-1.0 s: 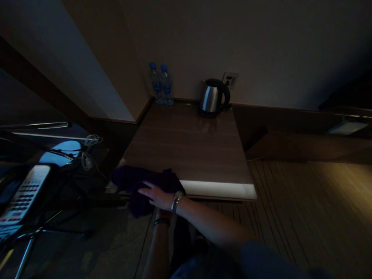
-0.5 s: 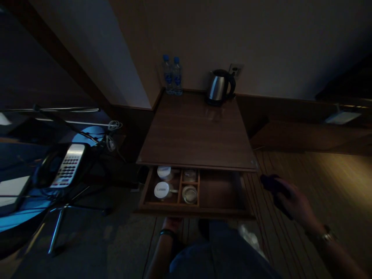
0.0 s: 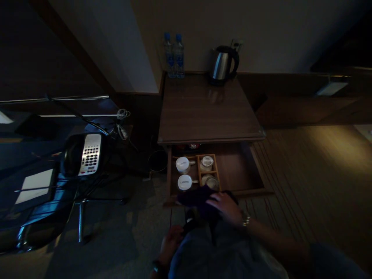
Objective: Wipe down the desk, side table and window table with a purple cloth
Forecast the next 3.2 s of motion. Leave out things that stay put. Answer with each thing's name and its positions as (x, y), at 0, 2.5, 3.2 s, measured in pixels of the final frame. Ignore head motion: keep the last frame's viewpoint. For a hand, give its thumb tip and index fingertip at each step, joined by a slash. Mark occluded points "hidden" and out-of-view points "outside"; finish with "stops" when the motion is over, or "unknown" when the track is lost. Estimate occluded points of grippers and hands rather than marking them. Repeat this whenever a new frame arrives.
purple cloth: (203, 201) hidden (53, 163)
notepad in black holder: (36, 187) (36, 187) (29, 195)
left hand: (180, 229)/(182, 229) outside/(86, 266) outside

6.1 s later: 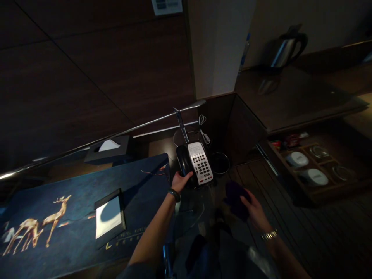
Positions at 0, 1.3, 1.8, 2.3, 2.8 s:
purple cloth: (237, 198) (211, 187) (192, 131) (218, 153) (210, 153)
black and silver telephone: (195, 164) (182, 195) (198, 171) (201, 161) (190, 159)
left hand: (192, 173)/(185, 172) (169, 200)/(164, 195) (190, 178)/(181, 177) (196, 171)/(188, 174) (185, 169)/(175, 171)
right hand: (241, 197)/(241, 191) (218, 200)/(209, 189) (196, 138)/(193, 133) (218, 146)/(220, 145) (210, 149)/(214, 146)

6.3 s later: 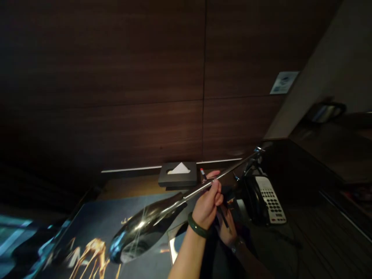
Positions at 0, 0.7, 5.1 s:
purple cloth: hidden (207, 118) (198, 173)
black pencil: (214, 198) (188, 120) (105, 177)
chrome desk lamp: (201, 189) (183, 125) (194, 125)
black tissue box: (178, 174) (178, 174) (125, 178)
left hand: (219, 176)/(220, 173) (199, 120)/(196, 126) (117, 176)/(109, 179)

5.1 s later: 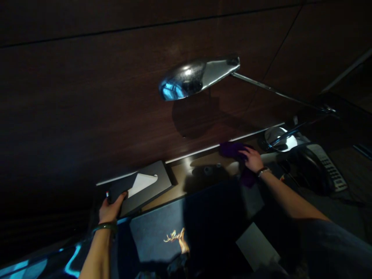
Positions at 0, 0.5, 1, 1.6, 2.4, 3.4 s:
purple cloth: (237, 157) (212, 179) (278, 194) (253, 222) (316, 258) (346, 216)
notepad in black holder: (257, 248) (257, 248) (257, 248) (238, 251) (217, 243) (217, 243)
black pencil: (108, 198) (135, 184) (198, 204) (220, 253) outside outside
black tissue box: (139, 188) (163, 178) (205, 167) stops
left hand: (126, 191)/(114, 196) (152, 181)/(138, 185) (213, 207)/(198, 205) (226, 255)/(215, 241) outside outside
right hand: (241, 162)/(233, 154) (227, 183)/(219, 178) (300, 221)/(287, 204) (268, 253)/(256, 236) (338, 258)/(318, 253) (365, 228)/(350, 211)

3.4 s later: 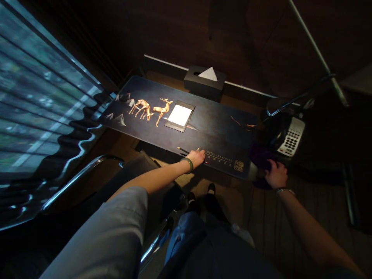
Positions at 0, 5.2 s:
purple cloth: (263, 161) (190, 120)
notepad in black holder: (180, 115) (175, 131)
black pencil: (191, 155) (154, 138)
left hand: (202, 157)/(202, 158) (160, 134)/(162, 136)
right hand: (266, 170)/(269, 161) (168, 135)/(168, 135)

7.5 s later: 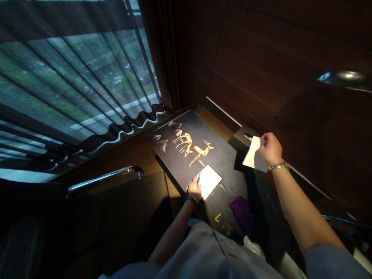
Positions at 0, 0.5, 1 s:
sheet of note paper: (255, 154) (235, 194) (233, 212)
right hand: (263, 142)/(260, 138) (221, 180)/(219, 175) (216, 187)/(215, 191)

